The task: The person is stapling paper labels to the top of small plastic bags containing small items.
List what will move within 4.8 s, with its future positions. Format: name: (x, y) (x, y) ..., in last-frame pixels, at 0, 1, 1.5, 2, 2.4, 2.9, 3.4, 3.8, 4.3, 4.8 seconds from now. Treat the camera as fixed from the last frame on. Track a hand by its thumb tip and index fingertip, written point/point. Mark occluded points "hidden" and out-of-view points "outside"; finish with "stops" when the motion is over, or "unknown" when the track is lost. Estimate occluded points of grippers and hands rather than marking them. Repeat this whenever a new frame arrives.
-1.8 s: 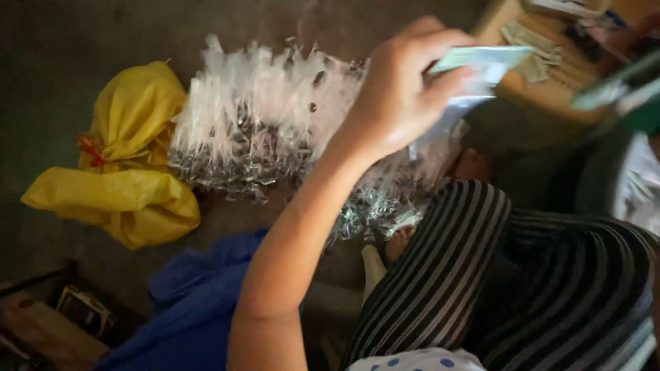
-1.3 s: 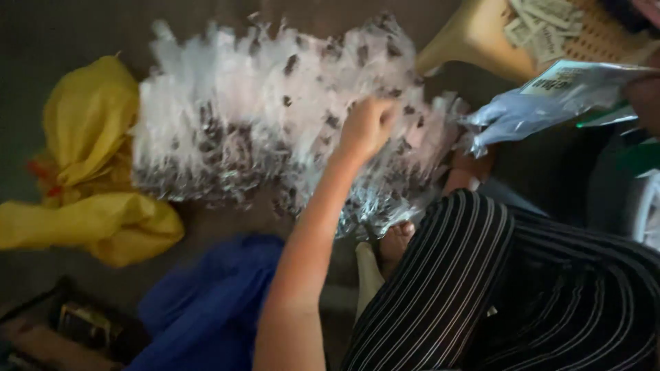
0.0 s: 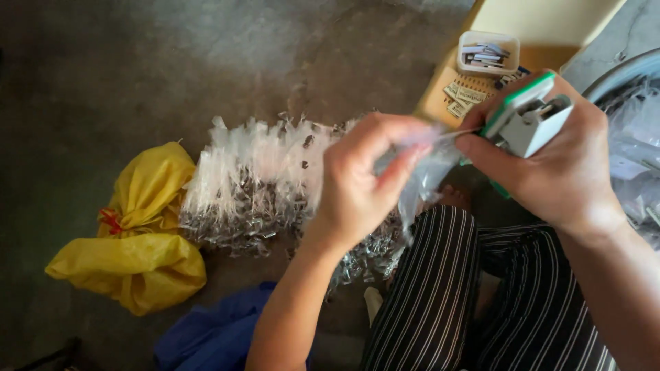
green and silver stapler: (524, 118) (482, 107) (512, 149) (517, 143) (521, 137) (489, 123) (562, 148) (551, 130) (518, 91) (553, 88)
bundle of small plastic bags with paper label: (428, 165) (451, 175) (453, 158) (448, 155) (444, 153) (428, 145) (466, 190) (445, 183) (454, 189) (434, 180)
left hand: (424, 155)/(409, 116) (448, 163)/(436, 160) (433, 150)/(424, 139) (279, 202)/(278, 194) (327, 149)/(311, 134) (446, 174)/(410, 136) (462, 176)/(477, 165) (446, 159)/(444, 145) (455, 171)/(436, 148) (419, 159)/(412, 157)
right hand: (463, 137)/(494, 113) (469, 77)/(471, 90) (487, 144)/(494, 131) unknown

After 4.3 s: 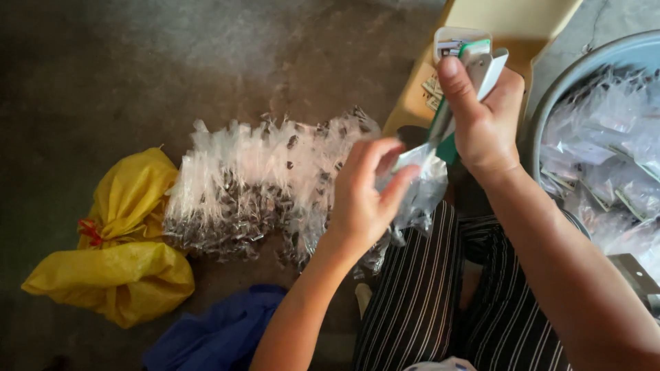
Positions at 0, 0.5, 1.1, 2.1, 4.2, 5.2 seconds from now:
green and silver stapler: (469, 93) (500, 89) (450, 105) (454, 161) hidden hidden
bundle of small plastic bags with paper label: (418, 185) (401, 178) (429, 189) (422, 172) hidden hidden
left hand: (418, 168)/(399, 148) (386, 159)/(379, 157) (424, 165)/(413, 158) (410, 163)/(399, 136) (417, 126)/(417, 119) (471, 111)/(470, 107)
right hand: (443, 65)/(447, 95) (529, 32)/(491, 47) (435, 77)/(441, 103) (439, 160)/(457, 147) outside unknown

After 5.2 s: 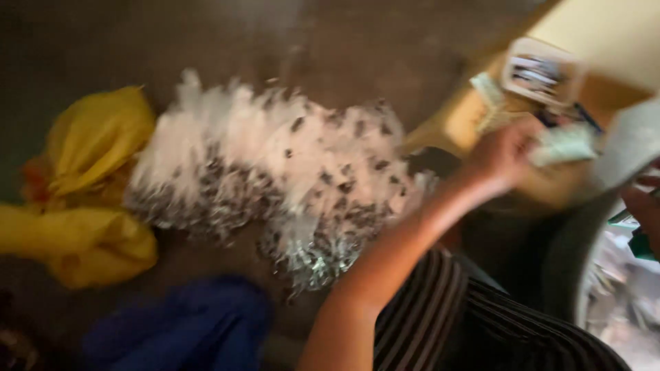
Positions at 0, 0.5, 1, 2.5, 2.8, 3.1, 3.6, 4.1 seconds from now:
green and silver stapler: hidden hidden (579, 252) outside (579, 206) (568, 231) (579, 232) (587, 232)
bundle of small plastic bags with paper label: (562, 144) (549, 182) (537, 215) (493, 286) (488, 279) (467, 248) (495, 215) (514, 192)
left hand: (534, 145)/(535, 139) (308, 108)/(315, 99) (284, 130)/(280, 129) (500, 275)/(511, 249) (500, 271)/(500, 257) (488, 228)/(481, 210) (308, 148)/(304, 147) (310, 163)/(299, 159)

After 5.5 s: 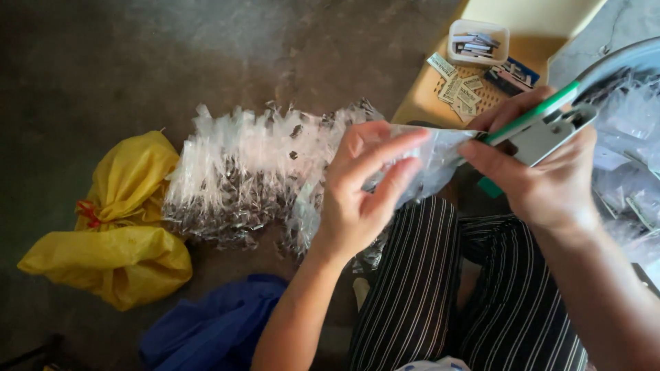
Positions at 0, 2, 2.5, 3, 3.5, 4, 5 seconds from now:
green and silver stapler: (536, 134) hidden hidden (550, 190) (475, 132) (555, 183) (541, 179)
bundle of small plastic bags with paper label: (428, 160) hidden hidden (479, 173) (421, 145) (452, 202) (431, 206)
left hand: (423, 174)/(420, 147) (332, 166)/(331, 166) (353, 144)/(332, 148) (340, 140)/(335, 139) (412, 149)/(407, 144) (474, 206)/(437, 91) (449, 240)/(456, 204)

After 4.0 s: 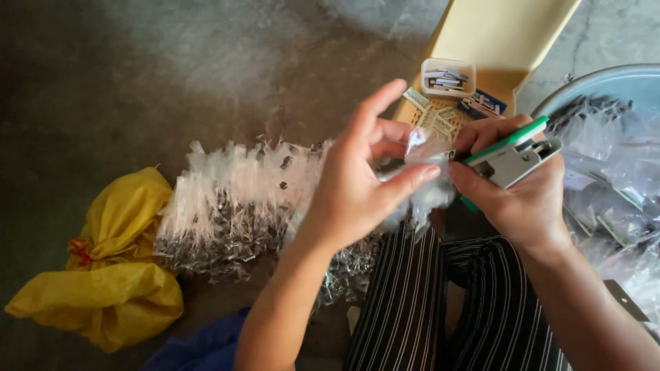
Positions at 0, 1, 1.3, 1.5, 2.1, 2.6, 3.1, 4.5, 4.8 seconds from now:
green and silver stapler: (510, 157) (499, 155) (490, 150) (515, 131) (459, 108) (466, 115) (478, 111) (443, 163) (456, 156)
bundle of small plastic bags with paper label: (425, 180) (409, 187) (406, 186) (403, 191) (413, 185) (420, 185) (410, 181) (408, 184) (374, 141)
left hand: (439, 173)/(402, 86) (424, 211)/(425, 175) (409, 177)/(397, 163) (402, 169)/(393, 161) (402, 169)/(390, 165) (434, 179)/(406, 147) (404, 169)/(392, 161) (390, 174)/(382, 141) (362, 142)/(355, 109)
right hand: (449, 169)/(479, 154) (448, 172)/(473, 152) (440, 168)/(461, 144) (475, 123)/(493, 119) (447, 84)/(436, 96) (452, 90)/(443, 100) (490, 77)/(468, 93) (420, 169)/(434, 151) (431, 170)/(436, 158)

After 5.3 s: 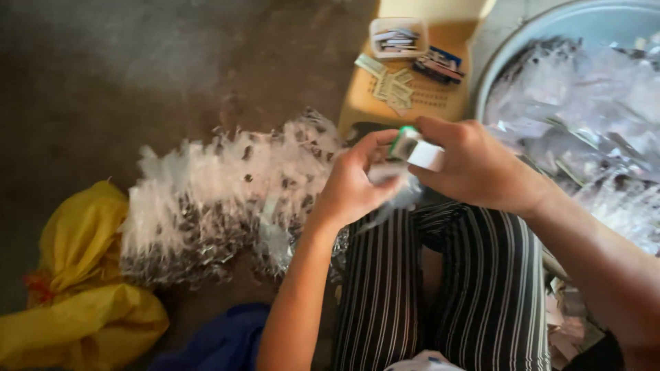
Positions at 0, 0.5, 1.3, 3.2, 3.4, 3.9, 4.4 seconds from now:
green and silver stapler: (416, 150) (491, 204) (575, 265) (479, 156) (466, 130) (448, 92) (482, 117)
bundle of small plastic bags with paper label: (392, 188) (466, 207) (558, 232) hidden hidden hidden hidden
printed paper label: hidden hidden hidden (444, 146) (418, 142) (396, 106) (404, 146)
small clear plastic bag of dark items: hidden hidden hidden (270, 207) (285, 162) (374, 102) (416, 175)
left hand: (404, 180)/(403, 145) (405, 220)/(405, 205) (381, 162)/(380, 150) (284, 211)/(279, 208) (299, 170)/(292, 169) (394, 139)/(352, 108) (406, 179)/(414, 155)

